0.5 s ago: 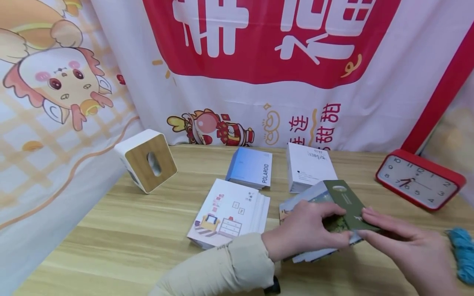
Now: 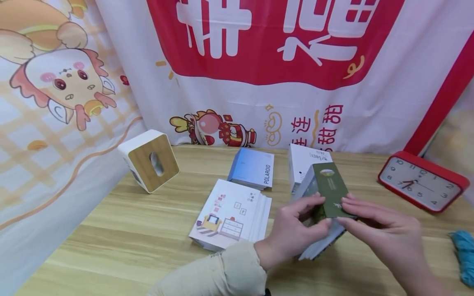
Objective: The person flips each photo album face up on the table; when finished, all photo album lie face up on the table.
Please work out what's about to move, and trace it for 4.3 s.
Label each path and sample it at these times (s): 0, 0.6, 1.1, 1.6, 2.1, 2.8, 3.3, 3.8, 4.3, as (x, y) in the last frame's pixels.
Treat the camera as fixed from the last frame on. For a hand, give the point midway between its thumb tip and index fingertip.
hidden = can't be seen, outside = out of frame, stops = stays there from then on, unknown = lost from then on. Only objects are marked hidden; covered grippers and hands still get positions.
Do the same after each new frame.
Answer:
green photo album with landscape cover: (323, 206) (318, 208) (320, 208) (315, 207) (309, 207) (305, 208) (315, 217) (315, 224) (316, 223)
left hand: (323, 210) (307, 221) (310, 222) (322, 227) (319, 226) (308, 222) (301, 228) (296, 245) (296, 249)
right hand: (339, 207) (320, 227) (323, 225) (321, 220) (312, 230) (322, 238) (335, 235) (330, 252) (327, 256)

